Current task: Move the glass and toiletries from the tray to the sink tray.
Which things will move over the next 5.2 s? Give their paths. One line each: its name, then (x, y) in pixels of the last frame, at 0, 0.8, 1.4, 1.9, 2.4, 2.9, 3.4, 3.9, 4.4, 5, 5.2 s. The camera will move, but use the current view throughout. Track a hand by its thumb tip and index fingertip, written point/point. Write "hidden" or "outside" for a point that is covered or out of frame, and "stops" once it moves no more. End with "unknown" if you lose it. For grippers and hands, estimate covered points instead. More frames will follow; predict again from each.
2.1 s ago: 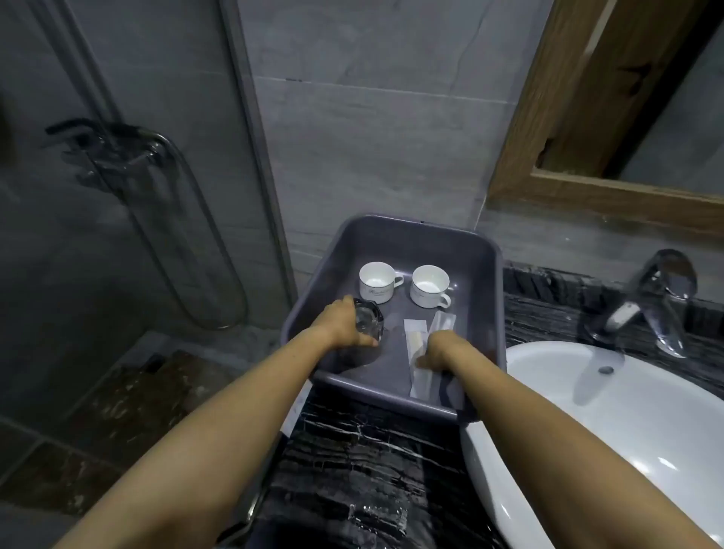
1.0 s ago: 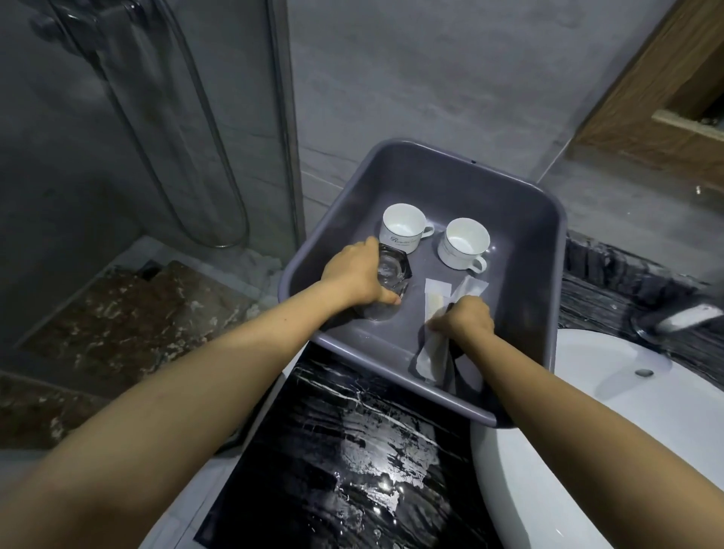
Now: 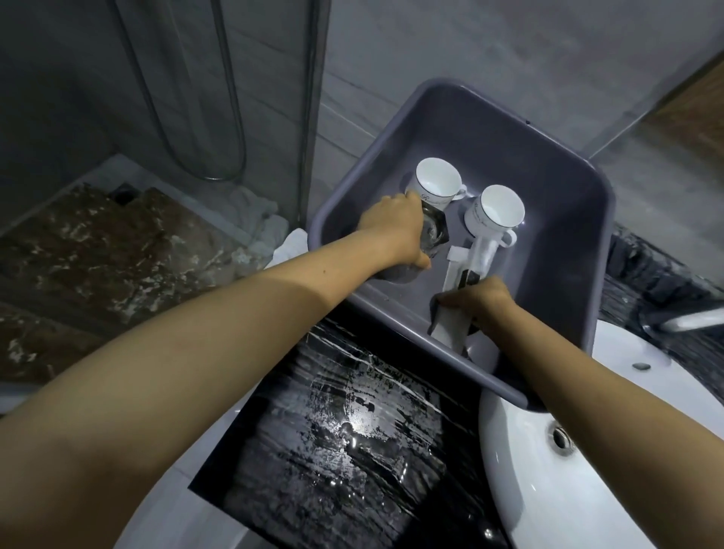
clear faceted drinking glass: (423, 235) (422, 229) (613, 227) outside outside outside outside outside outside stops
white toiletry packet with cream contents: (451, 294) (514, 254) outside outside outside outside outside outside outside outside outside
white toiletry packet with black label: (471, 283) (549, 250) outside outside outside outside outside outside outside outside outside
left hand: (431, 264)/(407, 208) (441, 253)/(422, 198) (683, 273)/(664, 188) outside outside outside outside outside outside outside outside
right hand: (433, 300)/(453, 296) (514, 243)/(518, 239) outside outside outside outside outside outside outside outside outside

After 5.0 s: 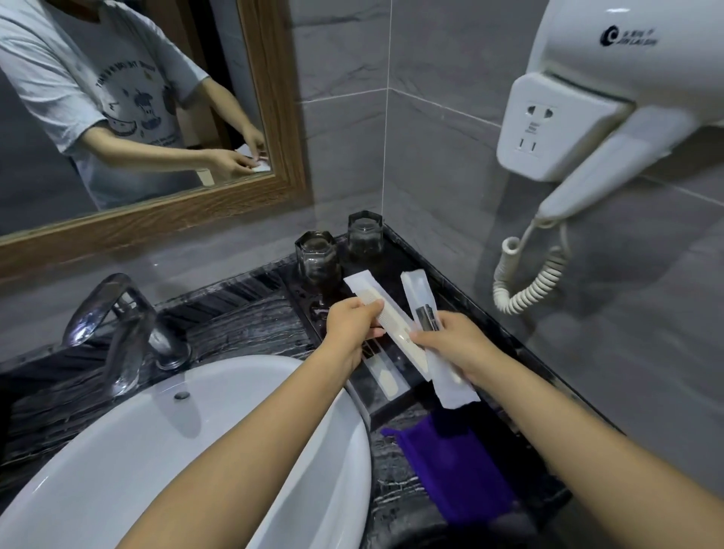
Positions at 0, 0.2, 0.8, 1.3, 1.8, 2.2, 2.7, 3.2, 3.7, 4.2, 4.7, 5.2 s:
white toiletry packet with cream contents: (390, 320) (408, 341) (418, 353) (405, 341) (408, 352) stops
white toiletry packet with black label: (434, 336) (462, 373) (461, 373) (439, 352) (444, 352) (444, 350) (461, 350) (435, 333) (422, 329) (425, 330) (434, 332) (433, 331)
left hand: (380, 304)/(383, 311) (393, 326)/(391, 328) (413, 355)/(411, 350) (399, 348)/(392, 339) (403, 327)/(396, 321) (427, 317)/(421, 314) (443, 330)/(435, 327) (403, 353)/(407, 346) (403, 363)/(406, 359) (406, 358)/(408, 360) (406, 372)/(412, 369) (428, 384)/(421, 387)
right hand: (410, 337)/(412, 333) (437, 368)/(438, 363) (441, 371)/(442, 366) (422, 355)/(423, 352) (425, 353)/(428, 348) (441, 354)/(443, 350) (485, 367)/(483, 357) (458, 338)/(453, 340) (437, 333)/(440, 330) (445, 337)/(443, 339) (447, 342)/(451, 341) (435, 361)/(436, 356)

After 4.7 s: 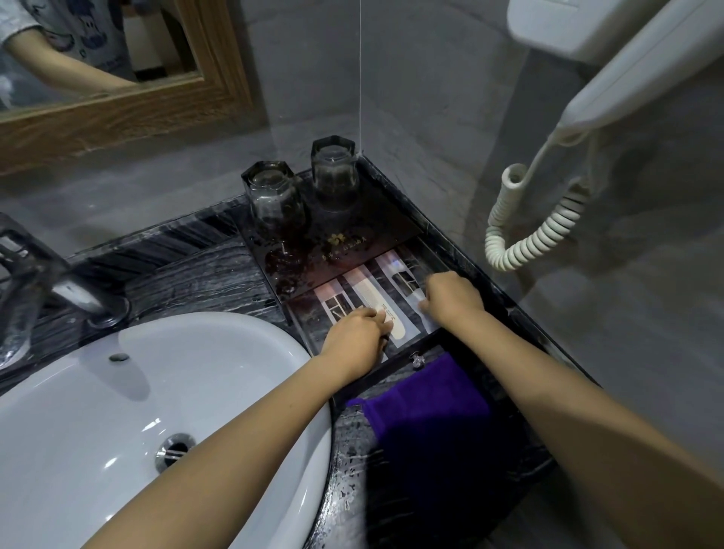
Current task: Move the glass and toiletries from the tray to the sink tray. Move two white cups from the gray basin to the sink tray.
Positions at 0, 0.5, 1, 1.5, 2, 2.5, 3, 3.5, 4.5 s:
dark amenity drawer with small knob: (394, 317) (394, 317) (394, 317) (394, 317) (392, 317) (381, 295) (358, 273) (355, 271) (353, 278)
left hand: (378, 332)/(386, 328) (400, 349)/(393, 351) (397, 364)/(393, 367) (394, 360)/(391, 362) (307, 322)/(285, 287) (307, 315)/(286, 284) (308, 317)/(288, 283) (313, 321)/(287, 284) (336, 417)/(322, 401)
right hand: (428, 299)/(433, 297) (413, 320)/(414, 313) (418, 315)/(417, 313) (414, 310)/(413, 307) (417, 367)/(426, 361) (401, 326)/(408, 329) (369, 290)/(377, 295) (363, 285)/(374, 290) (397, 422)/(402, 378)

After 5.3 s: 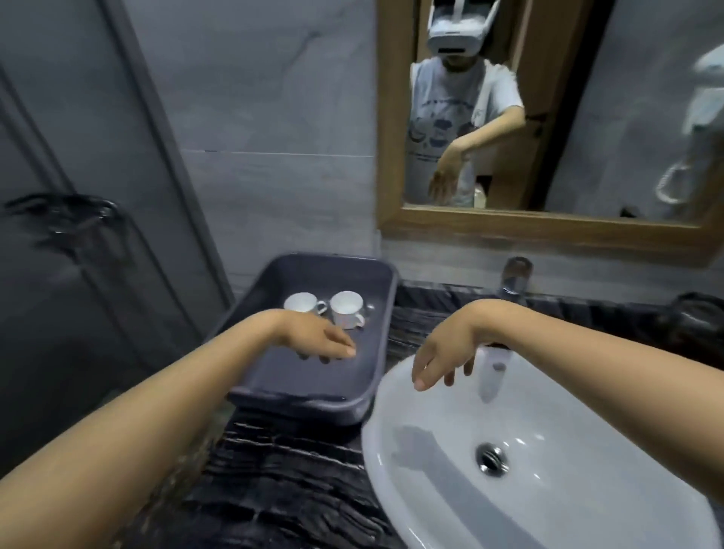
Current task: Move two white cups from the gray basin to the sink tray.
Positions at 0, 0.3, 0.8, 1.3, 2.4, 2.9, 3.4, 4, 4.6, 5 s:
white cup with handle: (301, 306) (301, 306) (301, 306) (300, 304) (356, 259) (568, 289) (674, 346) (684, 362) outside outside
white cup with handle: (347, 309) (347, 309) (347, 309) (345, 308) (416, 242) (678, 296) outside (710, 372) outside outside
left hand: (355, 354)/(356, 354) (297, 345)/(293, 350) (303, 331)/(298, 325) (314, 314)/(299, 296) (364, 270)/(353, 243) (586, 304)/(556, 266) (701, 365)/(648, 320) (702, 384)/(669, 340) outside outside
right hand: (414, 386)/(417, 382) (335, 346)/(346, 348) (349, 328)/(361, 322) (359, 320)/(363, 320) (441, 251)/(437, 260) outside/(712, 315) outside outside outside outside

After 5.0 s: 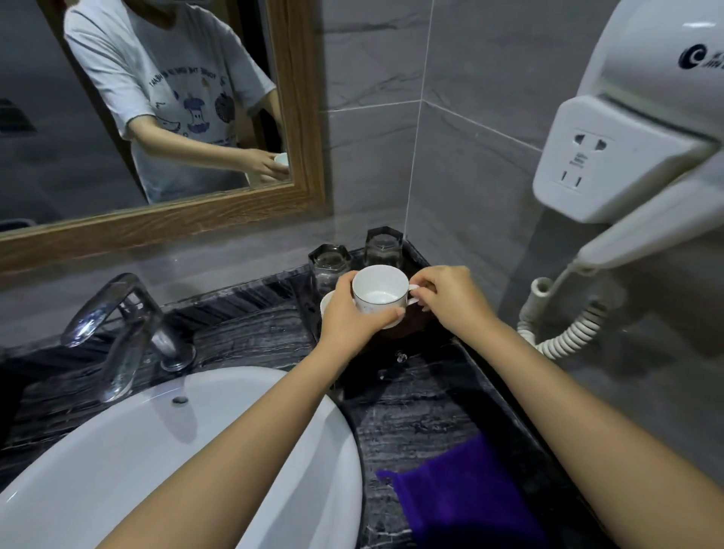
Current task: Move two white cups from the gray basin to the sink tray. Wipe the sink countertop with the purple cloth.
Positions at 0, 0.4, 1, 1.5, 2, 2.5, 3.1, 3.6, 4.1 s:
white cup with handle: (380, 295) (409, 278) (403, 298) stops
white cup with handle: (329, 306) (343, 314) stops
purple cloth: (464, 500) (464, 500) (464, 500) (464, 500) (464, 500) (478, 517) (454, 536) outside outside
left hand: (401, 308)/(367, 271) (354, 328)/(310, 292) (354, 333)/(329, 305) (354, 333)/(327, 306) (385, 413)/(385, 402) (431, 490)/(412, 466) (421, 523)/(413, 506) outside/(175, 546) outside
right hand: (414, 286)/(408, 288) (439, 279)/(436, 283) (434, 294)/(431, 297) (434, 293)/(426, 281) (435, 385)/(429, 376) (483, 459)/(470, 434) (485, 477)/(487, 468) (301, 531)/(306, 526) outside

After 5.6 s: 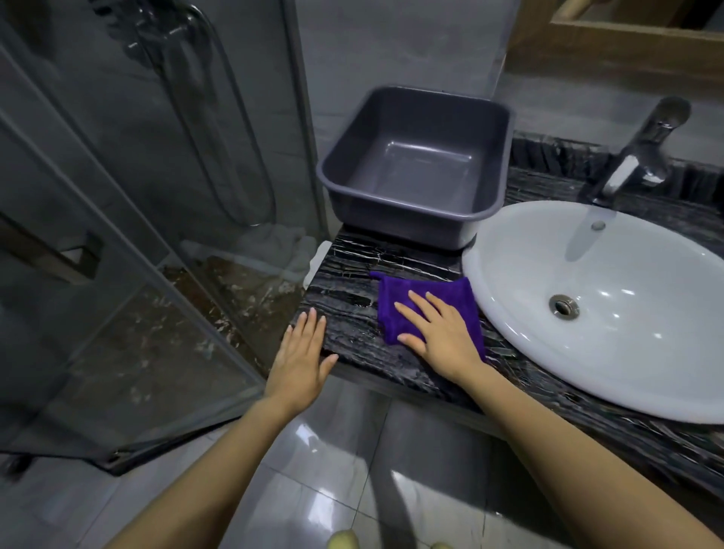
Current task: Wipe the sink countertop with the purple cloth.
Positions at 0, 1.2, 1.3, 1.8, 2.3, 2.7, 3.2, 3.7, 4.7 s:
purple cloth: (430, 315) (408, 279) (426, 286) (458, 309) (483, 338) (523, 340) (517, 373) (468, 315) (566, 407)
left hand: (338, 352)/(319, 313) (349, 357)/(330, 313) (366, 362)/(350, 316) (408, 372)/(396, 324) (410, 379)/(396, 324) (420, 389)/(407, 333) (421, 388)/(406, 335) (422, 387)/(407, 332) (400, 381)/(375, 330)
right hand: (399, 335)/(399, 301) (371, 288)/(377, 260) (392, 293)/(398, 265) (430, 317)/(426, 293) (459, 347)/(447, 327) (523, 348)/(509, 324) (484, 398)/(475, 355) (434, 331)/(431, 297) (530, 432)/(518, 388)

